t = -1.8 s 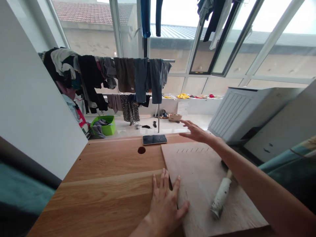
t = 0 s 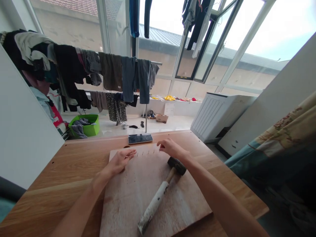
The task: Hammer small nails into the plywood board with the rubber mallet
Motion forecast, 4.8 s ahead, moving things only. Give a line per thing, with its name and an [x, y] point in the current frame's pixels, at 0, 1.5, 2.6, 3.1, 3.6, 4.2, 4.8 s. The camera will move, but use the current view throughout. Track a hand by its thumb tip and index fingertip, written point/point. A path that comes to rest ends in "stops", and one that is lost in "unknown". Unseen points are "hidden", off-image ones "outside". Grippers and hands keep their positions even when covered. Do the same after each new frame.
plywood board: [151, 188] [150, 191] [110, 198] stops
rubber mallet with white handle: [164, 188] [164, 188] [100, 202] [122, 210] [136, 196] [149, 183] [157, 181]
left hand: [135, 155]/[137, 151] [119, 203]/[122, 186] [71, 220]/[70, 212] [92, 227]/[93, 231] [75, 178]/[79, 169] [85, 175]/[85, 178] [98, 171]/[98, 177]
right hand: [161, 149]/[158, 150] [195, 181]/[192, 174] [140, 202]/[140, 197] [112, 210]/[115, 201] unknown

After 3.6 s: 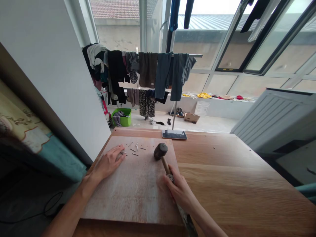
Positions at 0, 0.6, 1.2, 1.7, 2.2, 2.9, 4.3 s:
rubber mallet with white handle: [171, 184] [183, 177] [191, 177] [190, 175] [199, 179] [205, 175] [207, 177]
small metal nail: hidden hidden hidden [174, 144] [183, 148] [193, 150] [193, 150]
left hand: [124, 154]/[125, 149] [131, 154]/[130, 156] [141, 153]/[140, 158] [169, 146]/[172, 145] [179, 149]/[181, 146] [188, 152]/[191, 149] [187, 154]/[187, 147]

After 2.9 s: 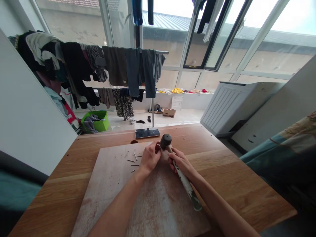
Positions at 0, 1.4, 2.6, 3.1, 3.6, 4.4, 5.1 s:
rubber mallet with white handle: [178, 168] [179, 169] [177, 170] [172, 174] [171, 174] [174, 166] [179, 165]
left hand: [160, 150]/[163, 146] [159, 152]/[159, 144] [154, 150]/[154, 149] [152, 152]/[155, 146] [151, 152]/[155, 146] [151, 140]/[149, 144] [137, 150]/[137, 147]
right hand: [167, 155]/[167, 154] [169, 151]/[168, 152] [170, 154]/[165, 152] [164, 159]/[159, 156] [163, 160]/[159, 157] [167, 152]/[167, 152] [170, 150]/[171, 150]

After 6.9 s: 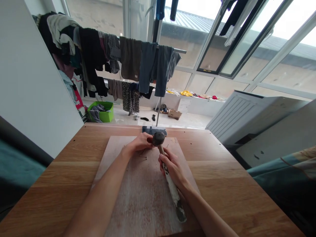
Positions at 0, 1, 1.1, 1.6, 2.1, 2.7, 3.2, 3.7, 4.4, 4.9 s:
rubber mallet with white handle: [167, 173] [168, 172] [168, 172] [167, 172] [164, 171] [165, 171] [164, 169] [165, 170] [178, 187] [160, 164]
left hand: [155, 147]/[154, 147] [145, 145]/[146, 146] [145, 146]/[146, 147] [146, 147]/[148, 147] [148, 147]/[147, 146] [139, 145]/[139, 142] [138, 144]/[140, 144] [141, 145]/[142, 145] [141, 145]/[142, 142] [141, 146]/[143, 140]
right hand: [160, 154]/[158, 153] [162, 153]/[160, 154] [162, 153]/[160, 154] [161, 155]/[159, 154] [156, 154]/[156, 156] [158, 153]/[157, 155] [156, 148]/[156, 151] [157, 152]/[156, 149] [170, 188]/[168, 173] [152, 163]/[153, 154]

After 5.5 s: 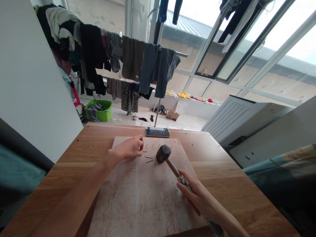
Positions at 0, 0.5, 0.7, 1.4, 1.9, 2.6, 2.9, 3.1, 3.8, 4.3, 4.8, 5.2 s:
rubber mallet with white handle: [184, 182] [183, 183] [183, 183] [169, 165] [160, 169] [178, 172] [174, 171] [167, 168] [157, 161] [153, 165] [170, 158] [168, 158]
small metal nail: [144, 151] [141, 146] stops
small metal nail: [149, 157] [149, 157] [149, 157] [149, 157] [149, 157] [155, 155] [137, 144] stops
small metal nail: [150, 161] [150, 161] [150, 161] [150, 161] [150, 161] [150, 161] [150, 161] [150, 161] [150, 161] [153, 162] [156, 162] [139, 146]
left hand: [140, 151]/[140, 152] [135, 147]/[136, 150] [137, 146]/[138, 149] [142, 145]/[142, 147] [141, 146]/[141, 148] [149, 158]/[154, 160] [138, 145]/[141, 145] [137, 145]/[138, 145] [136, 145]/[138, 141] [134, 147]/[137, 142] [152, 165]/[154, 165] [138, 149]/[142, 149]
right hand: [177, 182]/[175, 172] [177, 182]/[174, 173] [177, 182]/[174, 173] [163, 164]/[160, 158] [154, 168]/[152, 159] [172, 170]/[170, 161] [168, 169]/[165, 161] [162, 166]/[159, 159] [151, 161]/[149, 157] [148, 166]/[145, 157] [165, 154]/[163, 150] [163, 155]/[161, 152]

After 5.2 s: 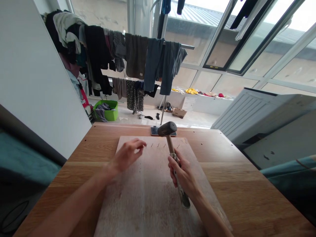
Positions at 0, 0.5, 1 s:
rubber mallet with white handle: [174, 159] [164, 163] [152, 167]
small metal nail: [144, 146] [135, 145] [134, 146]
left hand: [143, 150]/[147, 150] [135, 145]/[136, 142] [135, 146]/[136, 142]
right hand: [168, 157]/[166, 152] [157, 162]/[156, 155] [146, 167]/[144, 156]

